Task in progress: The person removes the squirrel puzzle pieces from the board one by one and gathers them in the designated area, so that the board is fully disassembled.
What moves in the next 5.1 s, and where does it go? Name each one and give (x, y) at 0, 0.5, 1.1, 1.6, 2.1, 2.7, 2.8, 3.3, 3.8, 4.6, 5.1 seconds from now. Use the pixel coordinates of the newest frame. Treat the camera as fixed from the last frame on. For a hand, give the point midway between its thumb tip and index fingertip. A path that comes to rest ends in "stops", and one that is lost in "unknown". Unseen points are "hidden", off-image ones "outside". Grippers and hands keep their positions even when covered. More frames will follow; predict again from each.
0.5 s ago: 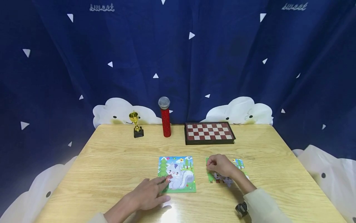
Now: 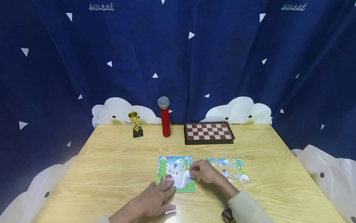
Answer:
green corner puzzle piece with squirrel tail: (190, 186) (190, 186) (187, 184) (192, 182) (216, 182) (241, 188) (244, 190) (249, 193) stops
right hand: (192, 173) (188, 176) (188, 174) (193, 172) (217, 173) (240, 179) (242, 180) (247, 183) (229, 176) (184, 178) (182, 181)

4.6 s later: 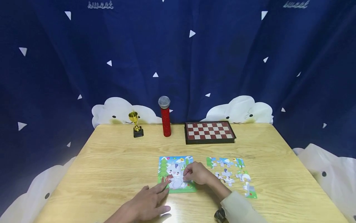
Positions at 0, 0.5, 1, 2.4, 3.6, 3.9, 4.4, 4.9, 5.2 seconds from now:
white squirrel body puzzle piece: (177, 185) (177, 185) (177, 184) (228, 183) (233, 191) stops
right hand: (185, 178) (183, 181) (182, 180) (232, 178) (228, 178) (211, 173) (181, 174) (172, 178) (170, 178)

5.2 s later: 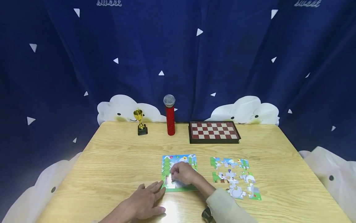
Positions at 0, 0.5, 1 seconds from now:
green corner puzzle piece with tree trunk: (169, 183) (172, 181) (197, 182)
right hand: (173, 176) (176, 172) (200, 172)

